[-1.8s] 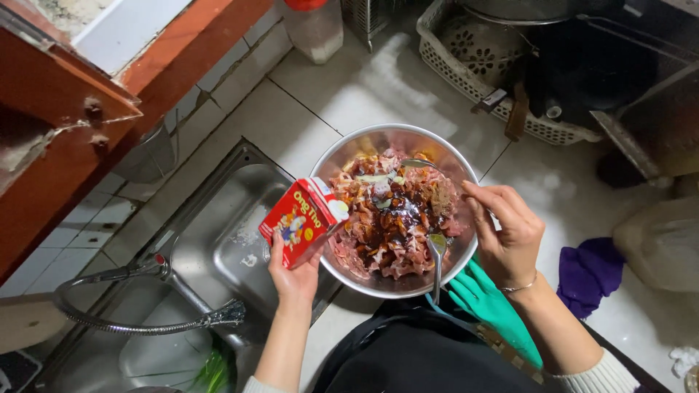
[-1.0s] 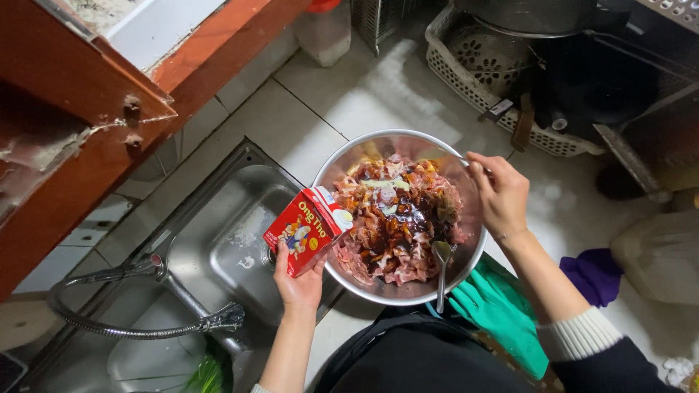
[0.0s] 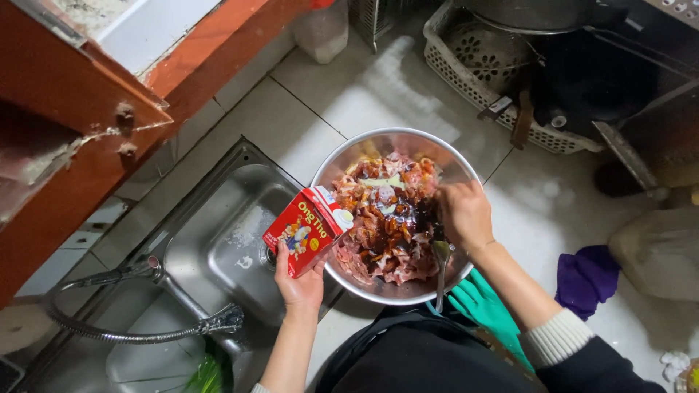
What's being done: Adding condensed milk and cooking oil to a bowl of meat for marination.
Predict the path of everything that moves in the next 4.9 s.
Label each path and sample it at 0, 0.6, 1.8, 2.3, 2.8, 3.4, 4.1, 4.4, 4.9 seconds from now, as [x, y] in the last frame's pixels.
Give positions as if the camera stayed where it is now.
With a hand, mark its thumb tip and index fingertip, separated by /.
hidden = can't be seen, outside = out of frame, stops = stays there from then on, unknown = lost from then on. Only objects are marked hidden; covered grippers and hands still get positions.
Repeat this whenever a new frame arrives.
red condensed milk carton: [307, 230] [308, 230] [324, 192] [322, 193] [328, 185] [339, 183] stops
small metal spoon: [439, 198] [459, 183] [452, 204] [451, 200] [448, 211] [424, 208] stops
left hand: [275, 241]/[291, 237] [275, 241]/[293, 238] [291, 191]/[294, 190] [287, 193]/[296, 192] [298, 183]/[294, 176] [324, 181]/[299, 152] [322, 181]/[293, 147] stops
right hand: [437, 192]/[438, 193] [476, 182]/[469, 179] [499, 194]/[485, 193] [461, 210]/[460, 206] [494, 199]/[476, 197] [454, 192]/[439, 200] [446, 187]/[434, 201] stops

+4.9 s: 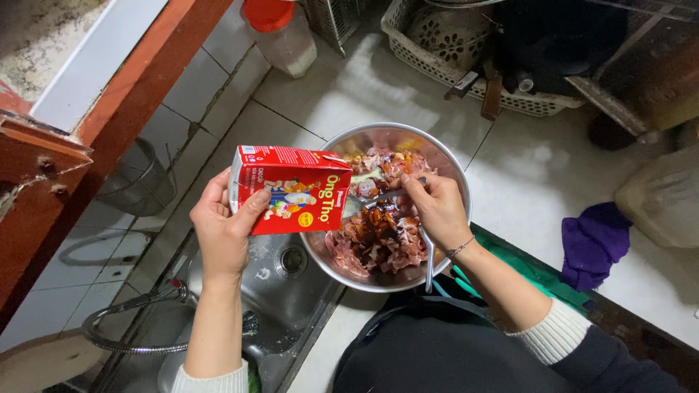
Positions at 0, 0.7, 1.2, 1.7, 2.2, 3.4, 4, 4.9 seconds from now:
red condensed milk carton: [291, 191] [282, 196] [278, 199] [269, 204] [265, 201] [264, 201] [268, 201] [283, 189]
left hand: [274, 192]/[245, 166] [251, 196]/[243, 186] [245, 199]/[245, 197] [235, 209]/[237, 205] [233, 206]/[230, 203] [233, 205]/[228, 201] [236, 205]/[233, 201] [250, 195]/[253, 195]
right hand: [402, 175]/[396, 189] [412, 172]/[401, 182] [413, 173]/[402, 180] [417, 171]/[405, 177] stops

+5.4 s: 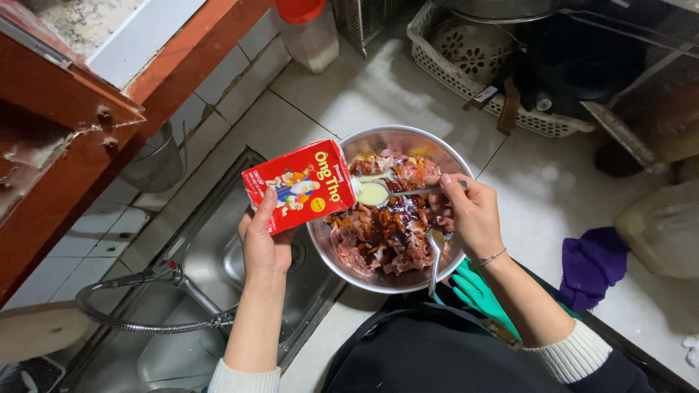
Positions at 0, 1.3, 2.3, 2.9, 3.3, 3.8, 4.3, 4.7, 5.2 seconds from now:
red condensed milk carton: [299, 187] [315, 185] [321, 180] [323, 180] [321, 182] [323, 180] [330, 183] [319, 207] [296, 240]
small metal spoon: [412, 192] [414, 191] [409, 192] [416, 199] [421, 189] [415, 191] [454, 174] [467, 181] [471, 193]
left hand: [268, 191]/[268, 193] [288, 187]/[283, 193] [299, 184]/[291, 193] [300, 185]/[294, 198] [295, 186]/[295, 198] [297, 184]/[297, 196] [302, 187]/[310, 196] [289, 218]/[304, 221] [264, 252]/[287, 249]
right hand: [446, 177]/[431, 180] [437, 184]/[427, 186] [423, 220]/[414, 207] [430, 226]/[421, 218] [439, 216]/[430, 207] [432, 219]/[423, 209] [480, 192]/[469, 191] [478, 183]/[479, 183] [366, 315]/[346, 298]

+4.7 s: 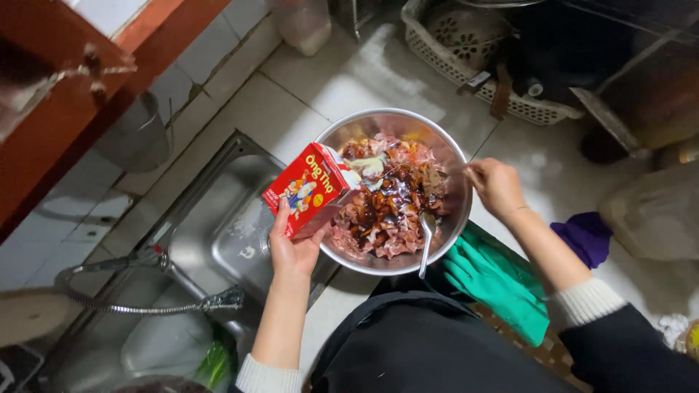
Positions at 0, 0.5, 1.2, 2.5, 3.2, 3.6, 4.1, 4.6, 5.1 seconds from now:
red condensed milk carton: [308, 190] [286, 222] [282, 281] [272, 385] outside outside outside [679, 275] [679, 285]
small white carton cap: hidden hidden [335, 268] [303, 391] outside [377, 389] [567, 387] hidden hidden
left hand: [277, 200]/[293, 205] [252, 235]/[275, 233] [248, 310]/[272, 297] outside outside outside outside outside outside
right hand: [466, 169]/[467, 169] [355, 300]/[334, 283] [331, 278]/[329, 264] outside outside outside outside/[543, 369] outside [446, 289]/[439, 263]

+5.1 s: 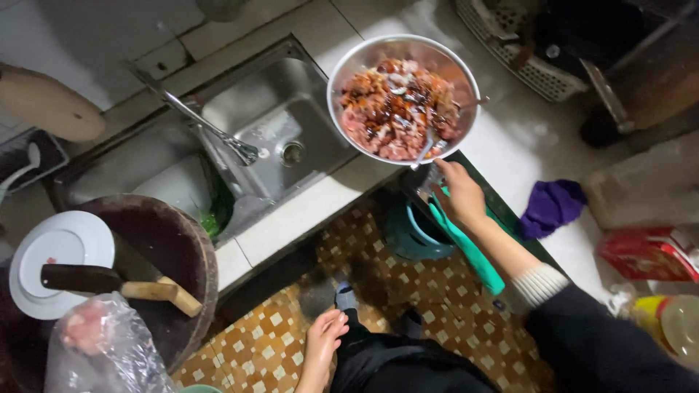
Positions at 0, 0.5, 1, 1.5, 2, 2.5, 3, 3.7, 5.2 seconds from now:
metal spoon with a curved handle: [426, 147] [454, 116] [439, 144] stops
large clear cooking oil jug: hidden hidden hidden hidden hidden outside outside outside [323, 236]
yellow oil jug cap: hidden hidden hidden hidden hidden outside outside outside [321, 211]
left hand: [342, 312]/[342, 312] [286, 297]/[288, 299] [290, 288]/[291, 290] [296, 294]/[298, 292] [336, 339]/[334, 347] outside outside outside [283, 181]/[293, 170]
right hand: [434, 187]/[435, 160] [478, 126]/[473, 119] [454, 154]/[453, 156] [465, 140]/[468, 159] [504, 383]/[498, 385] outside outside outside [324, 230]/[314, 193]

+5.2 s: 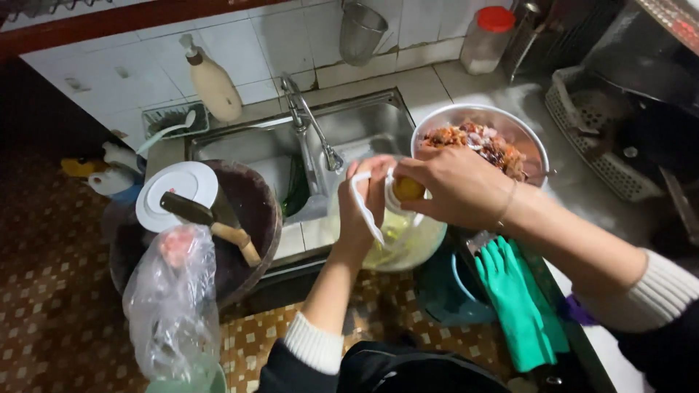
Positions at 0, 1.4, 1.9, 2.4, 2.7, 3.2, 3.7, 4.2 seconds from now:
large clear cooking oil jug: [391, 224] [356, 171] [383, 162] [410, 135] [417, 128] [421, 122] [423, 119] [427, 115]
yellow oil jug cap: [407, 188] [396, 111] [477, 156] [518, 146] [527, 146] [532, 146] stops
left hand: [384, 163]/[391, 162] [293, 195]/[315, 199] [330, 159]/[321, 162] [364, 113]/[351, 113] [372, 105]/[359, 103] [379, 96]/[365, 96] [384, 90]/[368, 87] [390, 84]/[373, 80]
right hand: [401, 207]/[402, 180] [382, 129]/[400, 122] [449, 171]/[458, 168] [493, 156]/[487, 158] [503, 156]/[496, 157] [506, 156]/[500, 156] [512, 156]/[502, 157] [516, 156]/[506, 155]

